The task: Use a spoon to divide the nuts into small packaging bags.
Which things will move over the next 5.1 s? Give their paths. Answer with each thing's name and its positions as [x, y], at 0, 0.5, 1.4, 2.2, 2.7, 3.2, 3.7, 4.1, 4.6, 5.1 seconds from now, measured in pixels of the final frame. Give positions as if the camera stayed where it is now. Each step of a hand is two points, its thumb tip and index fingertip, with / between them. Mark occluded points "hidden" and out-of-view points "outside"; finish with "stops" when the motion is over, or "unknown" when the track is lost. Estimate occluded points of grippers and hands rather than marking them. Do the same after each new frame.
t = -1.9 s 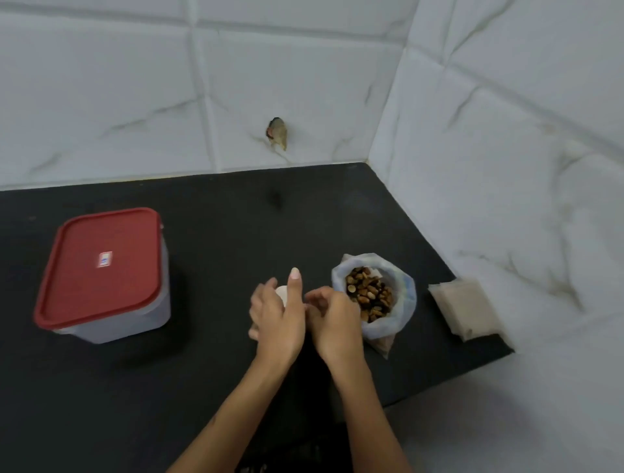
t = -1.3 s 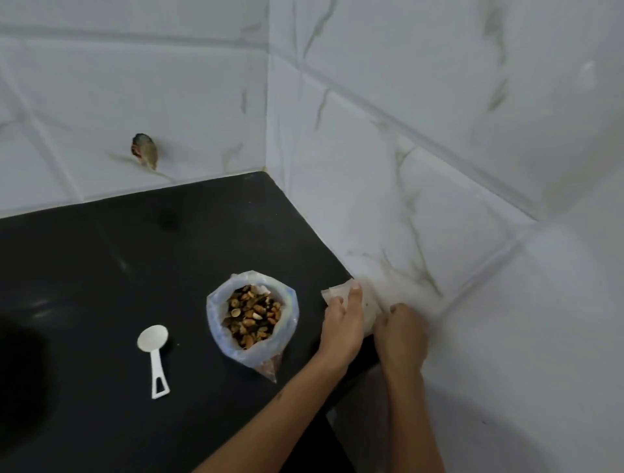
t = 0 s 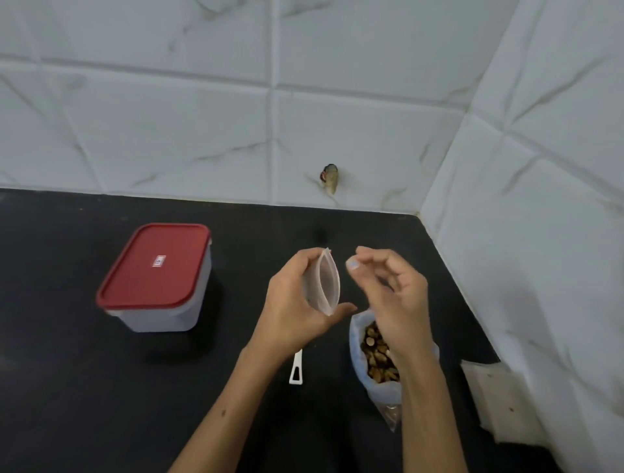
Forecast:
white plastic measuring spoon: [296, 368] [296, 368] [391, 301] [397, 342] [393, 350] [392, 350] [420, 341] [412, 307] [391, 297] [392, 289]
small clear zip bag: [324, 283] [309, 296] [315, 300] [353, 330] [355, 332] [361, 329] [374, 314] [391, 316] [384, 305] [377, 300]
left hand: [361, 307]/[335, 253] [330, 304]/[314, 267] [345, 313]/[320, 280] [375, 348]/[356, 321] [374, 351]/[355, 325] [391, 340]/[357, 313] [410, 332]/[374, 302] [421, 330]/[391, 298] [414, 316]/[389, 289] [410, 310]/[383, 287]
right hand: [348, 263]/[349, 258] [303, 301]/[301, 273] [402, 313]/[398, 304] [400, 349]/[409, 339] [414, 362]/[401, 355] [412, 358]/[399, 350] [439, 356]/[426, 346] [435, 311]/[419, 297] [425, 315]/[409, 297] [413, 302]/[402, 290]

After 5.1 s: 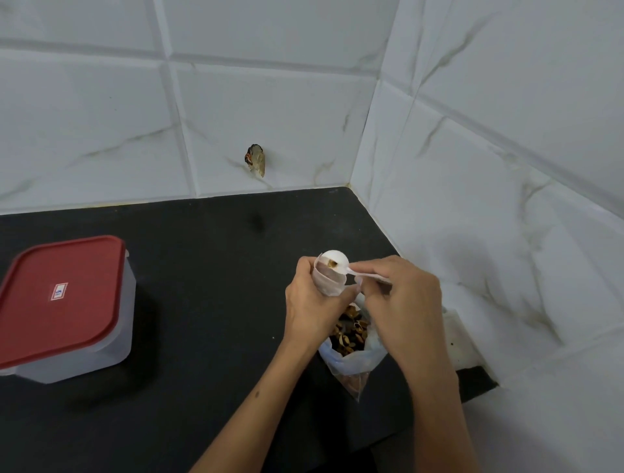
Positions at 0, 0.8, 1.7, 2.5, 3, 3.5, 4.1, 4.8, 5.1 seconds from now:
white plastic measuring spoon: [341, 265] [339, 266] [345, 307] [346, 313] [367, 277] [339, 267] [362, 309] [348, 311] [346, 318]
small clear zip bag: [329, 279] [328, 282] [304, 310] [308, 308] [324, 286] [324, 285] [303, 293] [309, 312] [308, 315]
left hand: [360, 281]/[331, 264] [359, 286]/[332, 267] [326, 316]/[318, 300] [330, 310]/[309, 292] [342, 294]/[323, 273] [346, 293]/[325, 270] [325, 301]/[303, 282] [328, 317]/[327, 305] [328, 317]/[324, 304]
right hand: [362, 273]/[351, 264] [366, 272]/[356, 262] [345, 315]/[343, 300] [361, 323]/[351, 316] [388, 288]/[377, 278] [362, 276]/[350, 264] [374, 309]/[370, 297] [357, 310]/[350, 304] [362, 319]/[351, 313]

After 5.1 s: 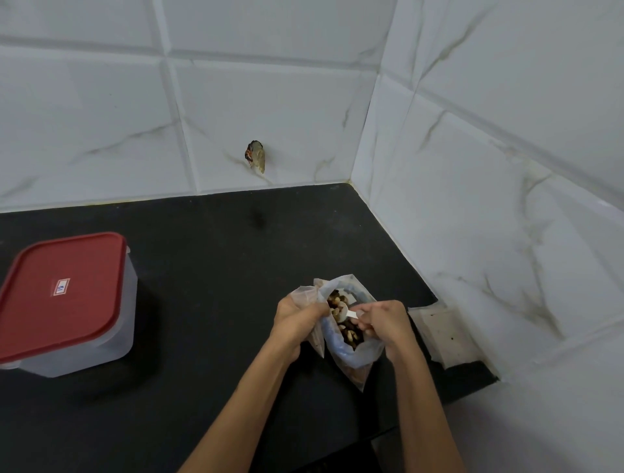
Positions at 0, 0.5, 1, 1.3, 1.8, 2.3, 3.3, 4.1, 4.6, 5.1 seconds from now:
white plastic measuring spoon: [346, 313] [342, 314] [344, 315] [351, 311] [382, 268] [353, 259] [348, 264] [361, 260] [346, 310] [343, 313]
small clear zip bag: [308, 310] [307, 311] [307, 309] [312, 292] [336, 280] [341, 276] [335, 273] [333, 279] [310, 285] [262, 276]
left hand: [328, 312]/[324, 299] [324, 311]/[321, 299] [328, 306]/[314, 296] [336, 300]/[307, 281] [357, 289]/[336, 268] [362, 281]/[341, 261] [360, 279]/[337, 255] [353, 291]/[339, 272] [300, 253]/[316, 271] [219, 231]/[261, 252]
right hand: [362, 315]/[352, 309] [356, 317]/[346, 312] [358, 321]/[346, 313] [365, 319]/[353, 311] [403, 281]/[392, 269] [377, 268]/[365, 253] [366, 270]/[357, 258] [384, 262]/[370, 251] [358, 317]/[354, 309] [276, 257]/[270, 253]

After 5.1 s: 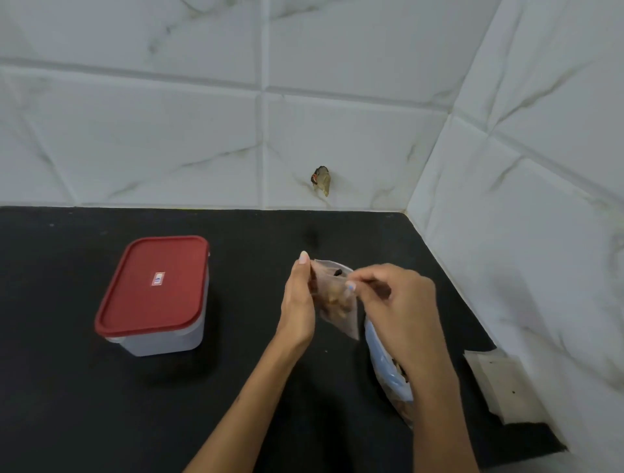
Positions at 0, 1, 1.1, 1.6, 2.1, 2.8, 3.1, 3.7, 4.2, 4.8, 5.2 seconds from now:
small clear zip bag: [335, 296] [269, 295] [272, 297] [269, 302] [275, 302] [283, 304] [287, 307] [269, 289] [271, 284] stops
left hand: [305, 251]/[333, 274] [277, 265]/[281, 263] [276, 269]/[283, 267] [274, 275]/[279, 279] [275, 273]/[284, 271] [278, 273]/[289, 278] [275, 278]/[290, 283] [248, 267]/[263, 274] [250, 258]/[246, 263] [339, 263]/[343, 257] [496, 348]/[498, 358]
right hand: [351, 281]/[345, 276] [294, 267]/[292, 268] [294, 266]/[290, 267] [294, 275]/[285, 278] [285, 273]/[282, 271] [302, 277]/[296, 280] [311, 284]/[301, 285] [297, 275]/[285, 274] [281, 275]/[285, 267] [388, 268]/[390, 263] [564, 408]/[573, 403]

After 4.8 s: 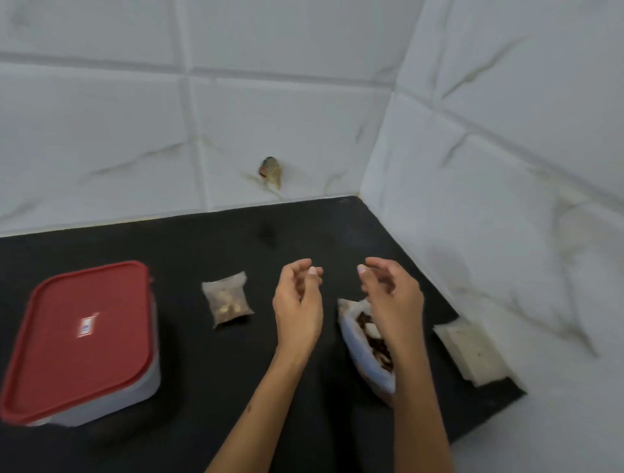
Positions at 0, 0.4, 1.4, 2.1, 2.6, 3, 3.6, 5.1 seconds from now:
white plastic measuring spoon: [373, 332] [373, 332] [373, 332] [373, 332] [377, 333] [380, 333] [384, 334] [397, 328]
small clear zip bag: [473, 351] [473, 351] [471, 349] [367, 291] [327, 302] [343, 303] [341, 315] [341, 335]
left hand: [310, 268]/[314, 261] [472, 326]/[472, 334] [475, 327]/[483, 347] [445, 329]/[396, 263] [372, 321]/[337, 269] [368, 314]/[350, 276] [381, 331]/[347, 309] [369, 344]/[344, 329]
right hand: [363, 266]/[363, 259] [530, 365]/[535, 358] [513, 370]/[502, 364] [382, 308]/[372, 301] [350, 306]/[336, 305] [347, 318]/[341, 291] [401, 342]/[410, 338] [407, 338]/[406, 317]

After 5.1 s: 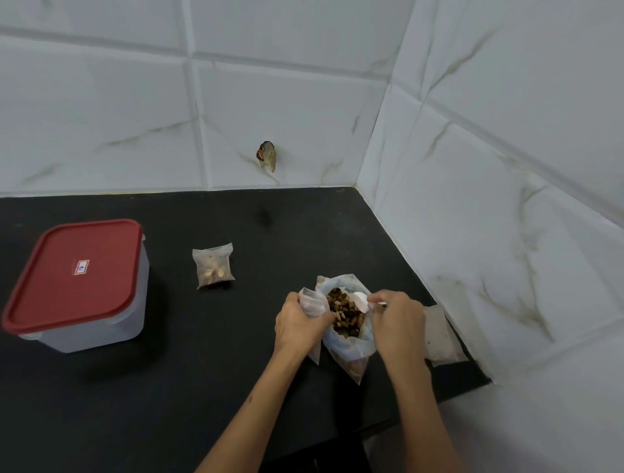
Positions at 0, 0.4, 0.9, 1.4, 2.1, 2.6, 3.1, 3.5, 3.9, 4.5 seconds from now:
white plastic measuring spoon: [363, 301] [356, 320] [352, 312] [374, 293] [353, 273] [364, 302] [346, 312] [344, 314] [351, 313] [358, 269]
small clear zip bag: [313, 307] [312, 311] [314, 310] [333, 289] [340, 286] [312, 288] [308, 311] [312, 310] [314, 308] [340, 289]
left hand: [332, 312]/[312, 298] [332, 312]/[318, 302] [331, 314]/[319, 302] [342, 294]/[330, 278] [363, 293]/[338, 273] [332, 297]/[313, 277] [326, 318]/[318, 298] [328, 320]/[322, 298] [332, 314]/[321, 293] [354, 295]/[336, 278]
right hand: [370, 310]/[373, 293] [365, 308]/[362, 310] [366, 321]/[360, 313] [391, 302]/[387, 295] [375, 280]/[368, 269] [377, 302]/[374, 289] [356, 307]/[349, 305] [359, 319]/[351, 313] [364, 322]/[356, 315] [384, 281]/[378, 269]

